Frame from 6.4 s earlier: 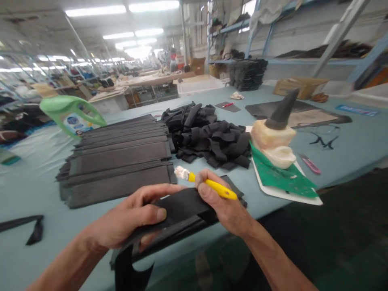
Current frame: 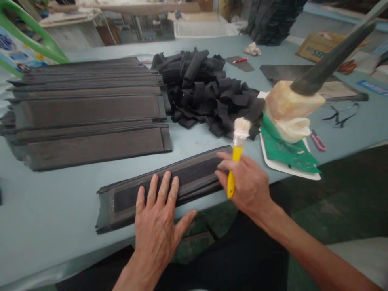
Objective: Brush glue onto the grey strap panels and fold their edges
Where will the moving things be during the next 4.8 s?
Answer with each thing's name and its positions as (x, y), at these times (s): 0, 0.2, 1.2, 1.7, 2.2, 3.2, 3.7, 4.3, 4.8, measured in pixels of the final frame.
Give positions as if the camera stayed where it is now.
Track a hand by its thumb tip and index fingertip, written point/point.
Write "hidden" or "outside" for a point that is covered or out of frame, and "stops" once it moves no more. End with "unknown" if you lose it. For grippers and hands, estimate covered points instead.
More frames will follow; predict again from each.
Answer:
yellow-handled glue brush: (236, 158) (182, 193) (225, 171) (226, 171) (228, 171) (278, 190) (258, 185) (232, 178) (231, 177)
grey strap panel: (102, 148) (102, 148) (102, 148) (102, 148) (102, 148) (102, 148) (102, 148) (96, 154) (88, 151)
left hand: (187, 205)/(177, 178) (177, 207)/(178, 180) (147, 217)/(131, 193) (138, 219)/(113, 193) (191, 198)/(184, 173) (208, 199)/(202, 157) (209, 210)/(192, 161) (98, 161)/(88, 141) (90, 151)/(84, 146)
right hand: (215, 171)/(213, 170) (170, 210)/(173, 195) (204, 191)/(211, 179) (205, 188)/(213, 175) (208, 188)/(216, 176) (248, 191)/(256, 187) unknown

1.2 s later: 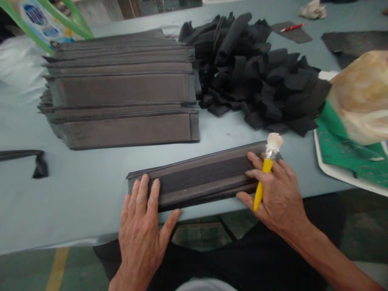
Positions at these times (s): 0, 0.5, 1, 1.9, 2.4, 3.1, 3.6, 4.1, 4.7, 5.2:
yellow-handled glue brush: (267, 171) (266, 171) (269, 171) (343, 205) (312, 194) (277, 181) (275, 180) (305, 179) (315, 183) (255, 148)
grey strap panel: (132, 130) (132, 130) (132, 130) (132, 130) (132, 130) (125, 136) (118, 133) (172, 160) (211, 177) (204, 178)
left hand: (172, 207)/(158, 181) (164, 208)/(142, 180) (221, 195)/(214, 166) (238, 198)/(235, 150) (242, 212)/(226, 154) (125, 144)/(116, 123) (118, 134)/(112, 127) (165, 155)/(155, 155) (199, 190)/(190, 149) (154, 197)/(156, 158)
right hand: (236, 189)/(245, 177) (236, 186)/(249, 174) (240, 187)/(253, 175) (295, 198)/(308, 196) unknown

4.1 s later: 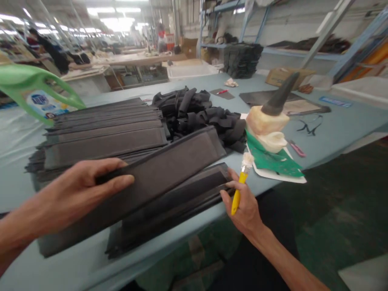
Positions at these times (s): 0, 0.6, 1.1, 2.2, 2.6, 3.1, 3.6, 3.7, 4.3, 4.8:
yellow-handled glue brush: (241, 183) (251, 184) (213, 168) (240, 198) (247, 207) (250, 216) (258, 218) (260, 219) (287, 241) (317, 272)
grey strap panel: (145, 184) (180, 198) (177, 200) (178, 203) (172, 213) stops
left hand: (141, 182)/(136, 187) (175, 211)/(166, 179) (137, 229)/(138, 192) (145, 217)/(142, 195) (215, 239)/(215, 239) (223, 245)/(224, 250) (254, 245)/(259, 243) (251, 243)/(257, 241) (225, 241)/(231, 255) (189, 289)/outside
right hand: (223, 190)/(226, 186) (235, 189)/(239, 186) (218, 204)/(208, 177) (235, 226)/(226, 207) (271, 191)/(247, 200) (265, 201)/(249, 208) (270, 201)/(254, 211) (275, 202)/(258, 211) (306, 225)/(275, 232) (349, 244)/(321, 261)

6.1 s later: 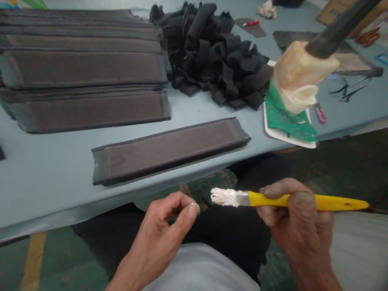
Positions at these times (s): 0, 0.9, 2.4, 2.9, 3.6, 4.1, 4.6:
yellow-handled glue brush: (285, 200) (285, 215) (288, 212) (260, 207) (253, 221) (259, 209) (264, 224)
left hand: (192, 208)/(188, 222) (172, 202)/(171, 211) (191, 211)/(188, 218) (205, 221)/(203, 223) (182, 209)/(182, 220) (202, 214)/(201, 221) (201, 224)/(200, 225)
right hand: (297, 184)/(270, 197) (292, 215)/(269, 221) (299, 205)/(274, 214) (259, 197)/(252, 209) (250, 211)/(245, 223) (265, 197)/(255, 207) (255, 220)/(247, 226)

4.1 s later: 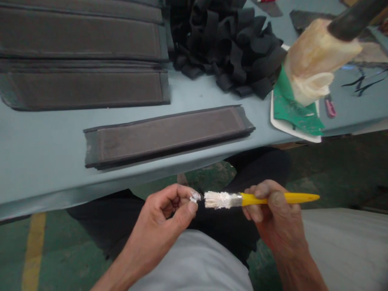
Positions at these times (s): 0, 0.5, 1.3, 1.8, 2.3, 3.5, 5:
yellow-handled glue brush: (259, 199) (264, 214) (253, 203) (248, 197) (241, 194) (361, 272) (234, 185)
left hand: (199, 201)/(198, 208) (198, 211)/(196, 212) (161, 199)/(159, 204) (190, 202)/(194, 220) (209, 204)/(214, 211) (162, 187)/(160, 190) (195, 184)/(203, 191)
right hand: (267, 187)/(255, 197) (255, 210)/(245, 215) unknown

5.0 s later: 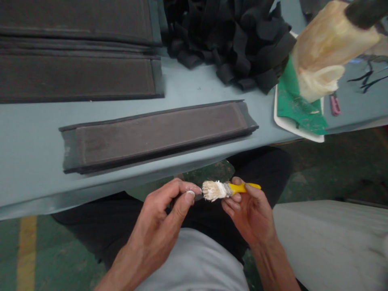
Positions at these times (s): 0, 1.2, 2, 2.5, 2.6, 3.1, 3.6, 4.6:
yellow-handled glue brush: (233, 189) (249, 200) (253, 200) (255, 200) (254, 200) (259, 205) (253, 200) (244, 192)
left hand: (191, 192)/(200, 199) (198, 203)/(193, 208) (171, 201)/(169, 211) (205, 209)/(211, 211) (207, 210)/(211, 212) (196, 206)/(200, 215) (158, 194)/(157, 200) (193, 201)/(201, 206)
right hand: (244, 184)/(235, 185) (252, 200)/(238, 201) unknown

